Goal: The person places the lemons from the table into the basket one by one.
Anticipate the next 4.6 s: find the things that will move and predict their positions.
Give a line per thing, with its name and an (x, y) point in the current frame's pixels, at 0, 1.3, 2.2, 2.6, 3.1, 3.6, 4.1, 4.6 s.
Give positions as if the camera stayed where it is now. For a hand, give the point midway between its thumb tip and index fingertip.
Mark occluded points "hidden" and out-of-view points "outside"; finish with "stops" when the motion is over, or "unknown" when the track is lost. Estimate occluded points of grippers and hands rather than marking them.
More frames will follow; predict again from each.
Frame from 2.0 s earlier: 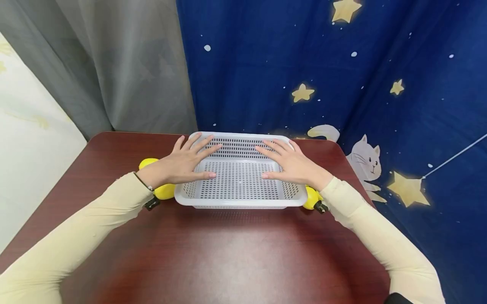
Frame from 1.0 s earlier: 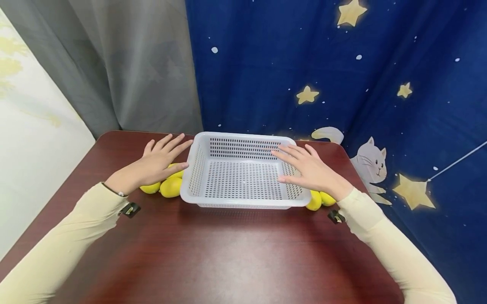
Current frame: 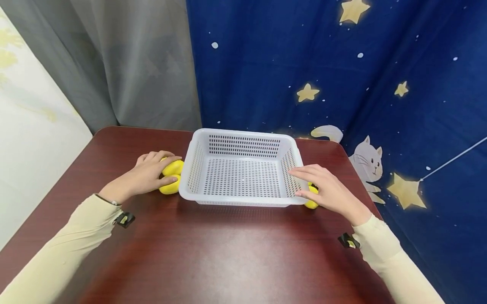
yellow lemon: (170, 184) (170, 184) (172, 181) (171, 182) (171, 180) (170, 176) (168, 170) (170, 163)
left hand: (173, 169) (173, 183) (170, 182) (170, 182) (169, 181) (166, 176) (165, 170) (166, 164)
right hand: (289, 186) (293, 203) stops

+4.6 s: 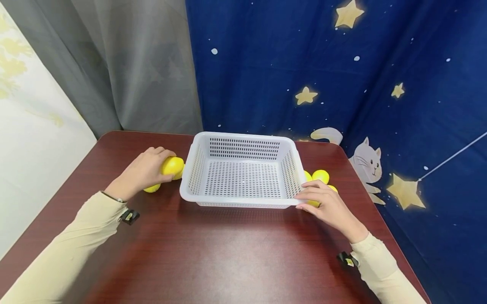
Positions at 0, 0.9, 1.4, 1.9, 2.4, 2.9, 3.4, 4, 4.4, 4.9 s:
yellow lemon: (172, 165) (174, 155) (178, 151) (186, 147) (196, 144) (205, 141) (215, 140) (233, 141) (242, 141) (249, 138)
left hand: (168, 166) (170, 156) (175, 151) (184, 147) (193, 144) (203, 142) (215, 139) (232, 140) (241, 142) (248, 137)

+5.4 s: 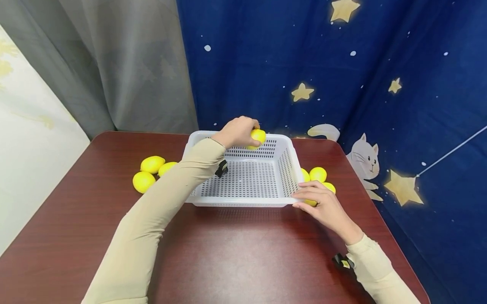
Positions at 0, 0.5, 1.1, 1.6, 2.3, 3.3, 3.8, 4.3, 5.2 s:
yellow lemon: (256, 138) (266, 142) (270, 145) (272, 152) (274, 158) stops
left hand: (256, 136) (265, 140) (268, 143) (271, 150) (271, 158) (271, 161) (269, 150) (258, 132) (221, 114)

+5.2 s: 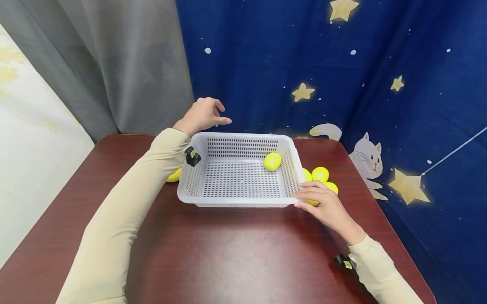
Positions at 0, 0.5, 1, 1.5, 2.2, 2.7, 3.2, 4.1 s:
left hand: (222, 115) (193, 118) (173, 133) (168, 152) (170, 165) (171, 170) (170, 174) (167, 177)

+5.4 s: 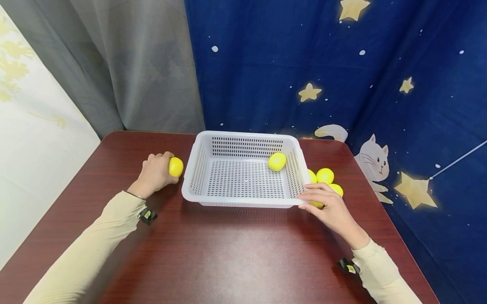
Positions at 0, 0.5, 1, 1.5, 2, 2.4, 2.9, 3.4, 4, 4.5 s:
yellow lemon: (175, 167) (176, 151) (183, 140) (193, 135) (209, 134) (216, 133) (230, 133) (242, 133) (253, 132) (258, 132)
left hand: (170, 167) (170, 151) (180, 140) (190, 136) (205, 135) (213, 135) (227, 135) (239, 137) (251, 137) (255, 138)

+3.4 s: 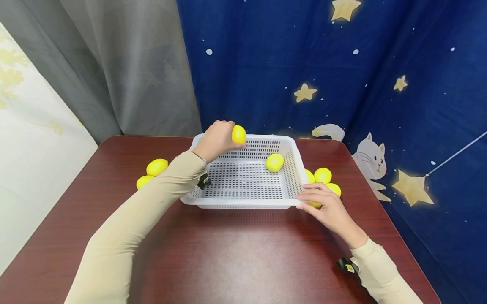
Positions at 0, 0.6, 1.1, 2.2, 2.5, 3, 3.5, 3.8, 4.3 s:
yellow lemon: (238, 135) (250, 134) (254, 133) (263, 147) (263, 152) (263, 155) (263, 158) (262, 162) (260, 164)
left hand: (236, 139) (247, 138) (251, 139) (259, 152) (259, 156) (260, 162) (261, 164) stops

